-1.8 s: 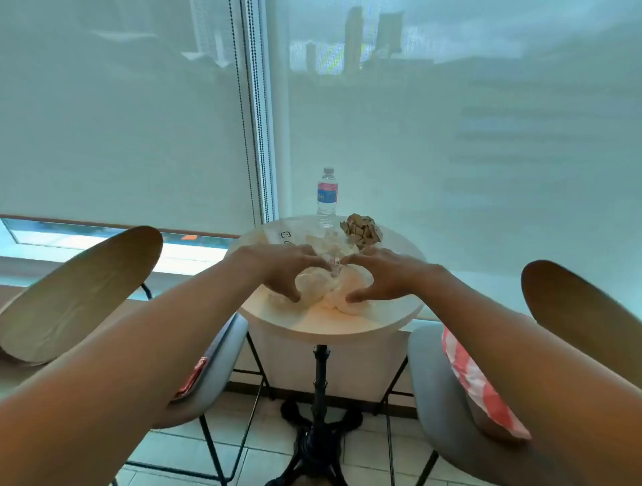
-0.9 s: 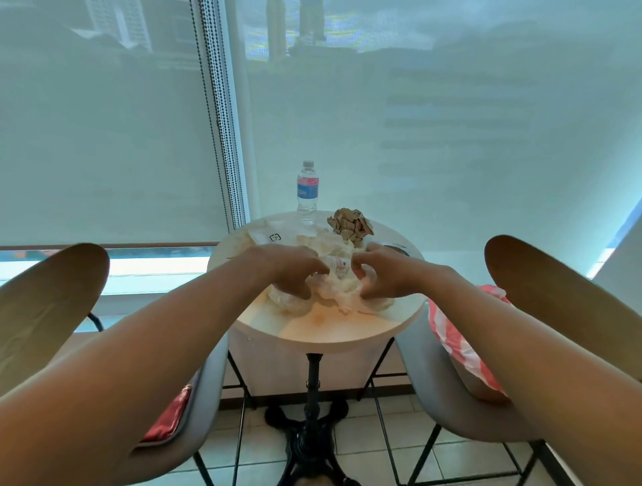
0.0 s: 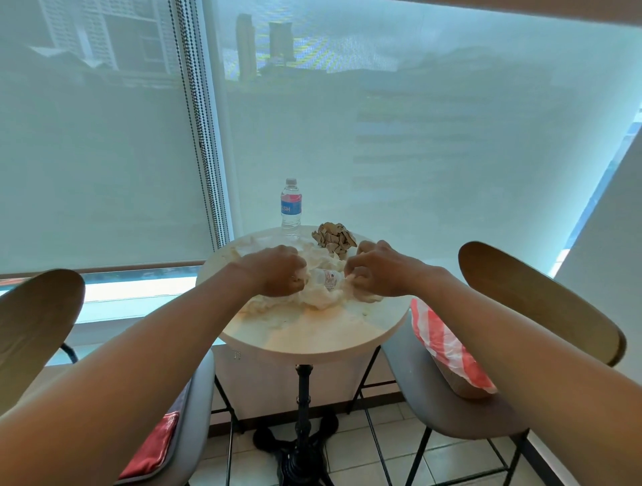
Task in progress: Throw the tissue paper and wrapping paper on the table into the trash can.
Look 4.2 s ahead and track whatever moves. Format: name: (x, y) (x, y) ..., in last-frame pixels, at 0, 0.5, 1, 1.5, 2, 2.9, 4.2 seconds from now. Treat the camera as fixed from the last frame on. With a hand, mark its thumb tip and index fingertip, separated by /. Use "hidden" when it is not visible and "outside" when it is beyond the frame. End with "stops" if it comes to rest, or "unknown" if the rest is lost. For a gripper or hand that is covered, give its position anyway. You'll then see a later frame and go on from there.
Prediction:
crumpled white tissue: (301, 277) (310, 259) (397, 236) (476, 266) (473, 304) (470, 316) hidden
crumpled stained tissue: (361, 289) (364, 285) (423, 267) (498, 294) (500, 328) (476, 350) (476, 350)
left hand: (306, 282)/(293, 280) (301, 258)/(299, 258) (395, 235)/(383, 236) (479, 266)/(469, 265) (490, 296)/(486, 296) (480, 312)/(476, 311) (417, 275)/(412, 261)
right hand: (351, 278)/(345, 277) (355, 274)/(349, 273) (427, 255)/(419, 254) (506, 284)/(497, 281) (510, 324)/(503, 316) (499, 334)/(493, 329) (440, 279)/(423, 264)

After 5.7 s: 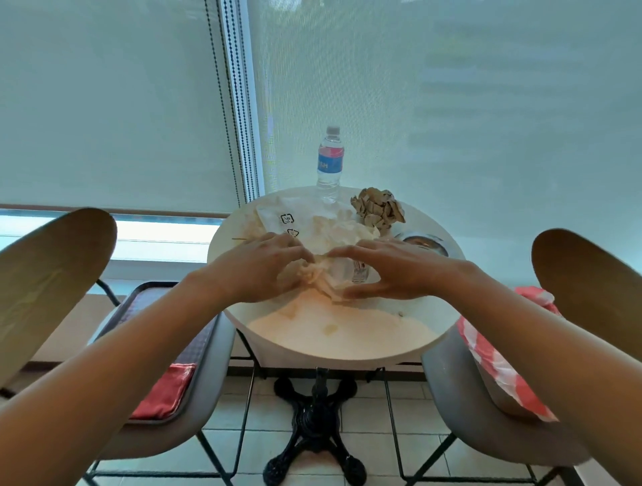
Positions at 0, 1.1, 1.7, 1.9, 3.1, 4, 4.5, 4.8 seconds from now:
stained tissue wad: hidden (261, 266) (257, 284) (264, 260) (271, 236) (430, 239) (553, 291) (566, 312)
small clear labelled plastic container: (360, 271) (355, 258) (356, 253) (361, 259) (362, 252) (497, 268) outside outside
left hand: (309, 282)/(313, 263) (270, 273)/(272, 269) (281, 254)/(272, 262) (280, 261)/(267, 261) (269, 250)/(284, 242) (428, 243)/(430, 243) (546, 290)/(553, 292) (569, 315)/(567, 314)
right hand: (345, 290)/(328, 250) (354, 277)/(321, 240) (359, 272)/(324, 235) (364, 277)/(330, 239) (366, 271)/(335, 229) (488, 283)/(466, 242) (638, 350)/(610, 307) outside/(621, 327)

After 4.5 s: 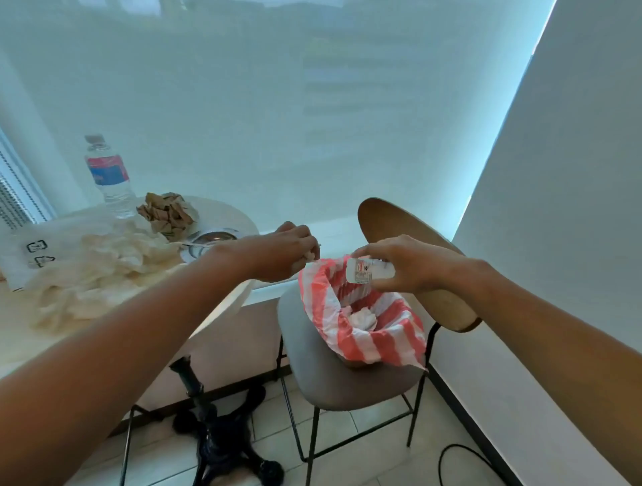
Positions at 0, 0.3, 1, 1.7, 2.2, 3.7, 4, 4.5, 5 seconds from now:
stained tissue wad: (312, 255) (342, 269) (363, 283) (348, 297) (348, 297) hidden hidden hidden hidden
small clear labelled plastic container: (368, 270) (390, 283) (365, 295) (354, 309) hidden hidden hidden hidden hidden
crumpled white tissue: (85, 304) (85, 304) (85, 304) (85, 304) (85, 304) (136, 300) (129, 296) (93, 257) (93, 279)
small tissue ball: (176, 281) (176, 281) (176, 281) (176, 281) (176, 281) (174, 286) (169, 271) (157, 256) (148, 256)
left hand: (304, 255)/(315, 255) (340, 271)/(344, 270) (357, 283)/(365, 283) (344, 268)/(356, 266) (312, 258)/(316, 247) (120, 301)/(133, 294) (110, 293)/(119, 290) (54, 256)/(86, 241) (98, 303)/(92, 270)
right hand: (368, 286)/(352, 256) (390, 298)/(374, 270) (365, 305)/(354, 286) (364, 292)/(357, 279) (342, 271)/(330, 254) (168, 291)/(156, 292) (166, 280)/(152, 283) (153, 265)/(138, 268) (144, 264)/(131, 269)

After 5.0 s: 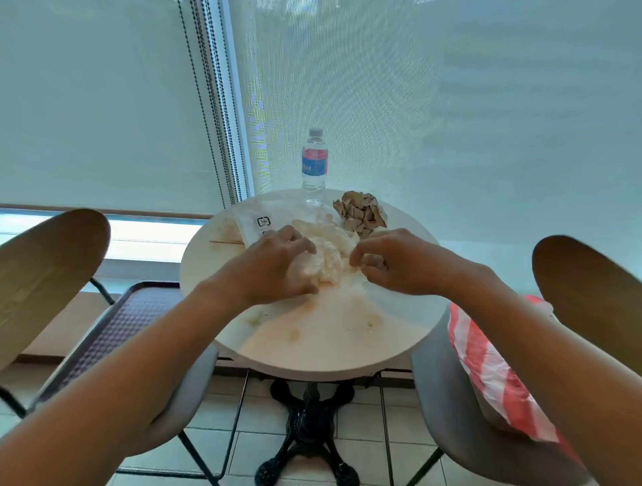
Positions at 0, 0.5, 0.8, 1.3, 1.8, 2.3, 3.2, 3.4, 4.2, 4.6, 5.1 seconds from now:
crumpled white tissue: (304, 265) (305, 240) (317, 233) (318, 236) (289, 229) (270, 247) (253, 228) (250, 217) (294, 235) (388, 245) (557, 302)
small tissue ball: (370, 262) (371, 261) (383, 261) (394, 281) (372, 273) (368, 274) (352, 268) (352, 268) (375, 273) (440, 278) (581, 326)
left hand: (317, 293)/(311, 258) (306, 239)/(315, 234) (326, 235)/(327, 230) (299, 248)/(331, 241) (291, 234)/(302, 226) (269, 268)/(276, 248) (270, 234)/(269, 234) (264, 223)/(263, 224) (282, 249)/(305, 240) (384, 256)/(399, 244) (561, 302)/(551, 306)
right hand: (366, 269)/(350, 269) (367, 269)/(352, 268) (380, 267)/(364, 267) (399, 282)/(381, 279) (375, 278)/(361, 279) (370, 276)/(358, 278) (354, 271)/(341, 273) (354, 269)/(341, 272) (378, 290)/(361, 277) (445, 287)/(428, 271) (571, 338)/(560, 316)

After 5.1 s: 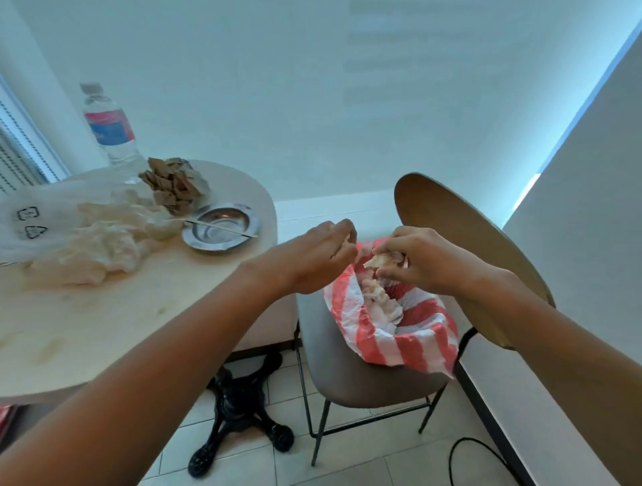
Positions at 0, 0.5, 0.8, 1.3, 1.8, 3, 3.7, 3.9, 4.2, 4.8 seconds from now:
crumpled white tissue: (350, 243) (380, 282) (380, 291) (381, 305) stops
small tissue ball: (382, 262) (408, 299) (398, 302) (390, 320) stops
large stained white tissue: (105, 248) (105, 248) (105, 248) (105, 248) (105, 248) (105, 248) (93, 247) (93, 241) (95, 276) (100, 267)
left hand: (352, 243)/(351, 248) (393, 287)/(386, 266) (394, 286)/(391, 260) (384, 258)/(381, 249) (305, 238)/(299, 220) (84, 283)/(84, 219) (51, 274)/(49, 217) (47, 267)/(48, 216) (36, 260)/(43, 222) (47, 258)/(58, 226)
right hand: (378, 274)/(374, 254) (409, 305)/(408, 292) (403, 301)/(403, 278) (393, 278)/(390, 254) (313, 253)/(305, 216) (88, 262)/(90, 225) (107, 234)/(103, 235) (119, 222)/(110, 226) (73, 245)/(70, 224) (82, 288)/(71, 268)

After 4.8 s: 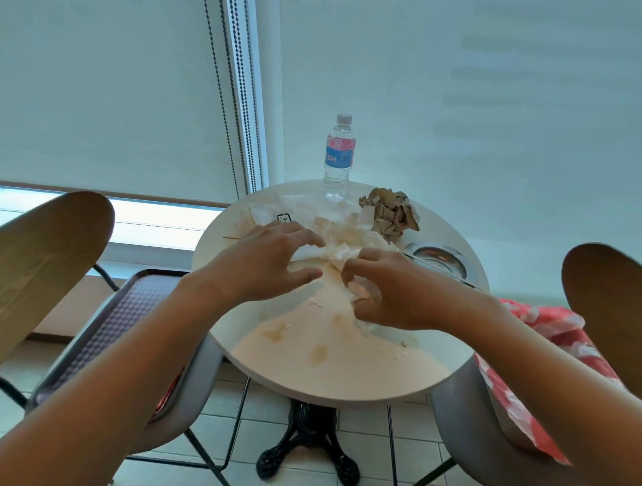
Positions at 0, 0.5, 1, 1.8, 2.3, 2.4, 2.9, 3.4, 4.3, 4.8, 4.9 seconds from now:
large stained white tissue: (361, 289) (417, 274) (414, 267) (417, 280) (486, 272) (529, 279) outside (599, 384) (575, 398) stops
crumpled white tissue: (313, 257) (352, 270) (346, 271) (343, 258) (408, 258) (443, 264) (514, 317) (561, 353) (546, 372) stops
left hand: (322, 269)/(326, 241) (368, 287)/(372, 250) (364, 286)/(353, 269) (365, 265)/(345, 247) (424, 261)/(409, 270) (463, 267)/(448, 275) (600, 330)/(597, 331) (584, 351)/(577, 344) (617, 308)/(594, 290) (500, 282)/(477, 264) (456, 276)/(437, 257)
right hand: (350, 306)/(340, 283) (413, 255)/(412, 264) (409, 253)/(407, 257) (394, 255)/(386, 247) (468, 245)/(476, 249) (521, 238)/(521, 257) outside/(627, 319) (606, 384)/(610, 376) (624, 335)/(599, 303) (509, 306)/(492, 265) (477, 300)/(463, 262)

